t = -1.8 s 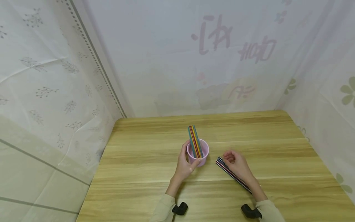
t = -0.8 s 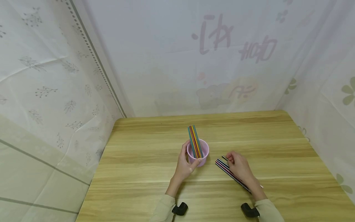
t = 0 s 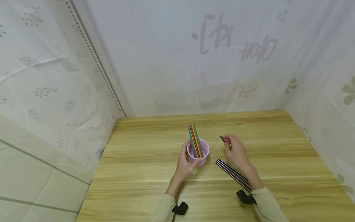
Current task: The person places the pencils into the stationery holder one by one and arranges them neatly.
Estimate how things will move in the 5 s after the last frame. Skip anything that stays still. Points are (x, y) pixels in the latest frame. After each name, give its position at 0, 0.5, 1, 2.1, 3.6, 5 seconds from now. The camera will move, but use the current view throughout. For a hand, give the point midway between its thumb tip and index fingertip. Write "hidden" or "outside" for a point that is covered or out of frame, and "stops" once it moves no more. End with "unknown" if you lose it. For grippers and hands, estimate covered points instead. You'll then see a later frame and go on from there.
dark olive striped pencil: (232, 152) (226, 143) (216, 131) (193, 144) stops
right hand: (222, 142) (219, 131) (215, 118) (189, 131) (212, 144) (224, 164)

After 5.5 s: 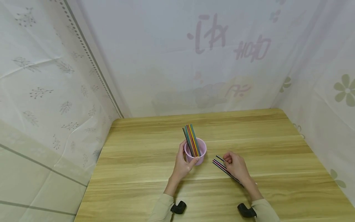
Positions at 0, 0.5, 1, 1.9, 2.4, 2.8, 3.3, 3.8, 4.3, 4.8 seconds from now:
dark green striped pencil: (236, 170) (233, 158) (226, 144) (210, 129) (202, 130) (201, 135) (198, 140) stops
right hand: (221, 162) (221, 151) (220, 135) (209, 120) (201, 122) (197, 126) (194, 131) (199, 136) (209, 143) (216, 155)

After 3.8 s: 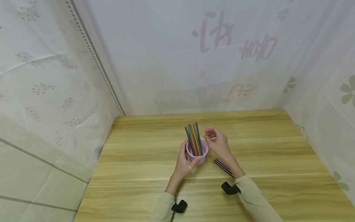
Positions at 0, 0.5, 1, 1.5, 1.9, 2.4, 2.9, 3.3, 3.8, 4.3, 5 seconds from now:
dark blue striped pencil: (231, 171) (231, 171) (231, 171) (231, 171) (223, 166) (223, 165) (234, 163) (227, 152) (216, 141) (203, 132) (194, 140)
right hand: (202, 135) (212, 143) (218, 155) (220, 163) (220, 166) (221, 166) (219, 155) (216, 144) (206, 129) (196, 122) (187, 130)

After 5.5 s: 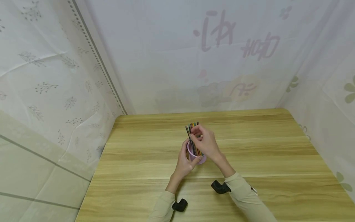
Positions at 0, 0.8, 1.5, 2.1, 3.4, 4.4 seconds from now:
red striped pencil: (227, 171) (227, 171) (227, 171) (227, 171) (235, 175) (230, 151)
right hand: (187, 134) (202, 136) (215, 146) (219, 155) (221, 167) (218, 143)

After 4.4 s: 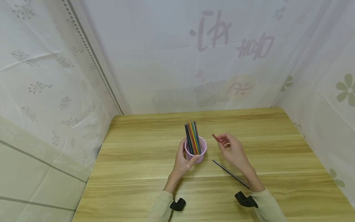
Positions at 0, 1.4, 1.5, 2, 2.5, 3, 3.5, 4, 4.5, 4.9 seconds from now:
red striped pencil: (226, 151) (199, 130) (198, 132) (192, 137) (191, 141) (186, 140) stops
right hand: (215, 143) (196, 120) (194, 122) (187, 128) (186, 134) (195, 138) (206, 141) (212, 147) (215, 155) (218, 163)

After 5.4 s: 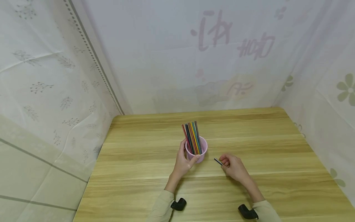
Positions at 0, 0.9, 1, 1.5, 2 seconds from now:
black striped pencil: (232, 173) (228, 156) (225, 152) (214, 141) (208, 130)
right hand: (218, 165) (217, 146) (216, 143) (212, 130) (204, 118)

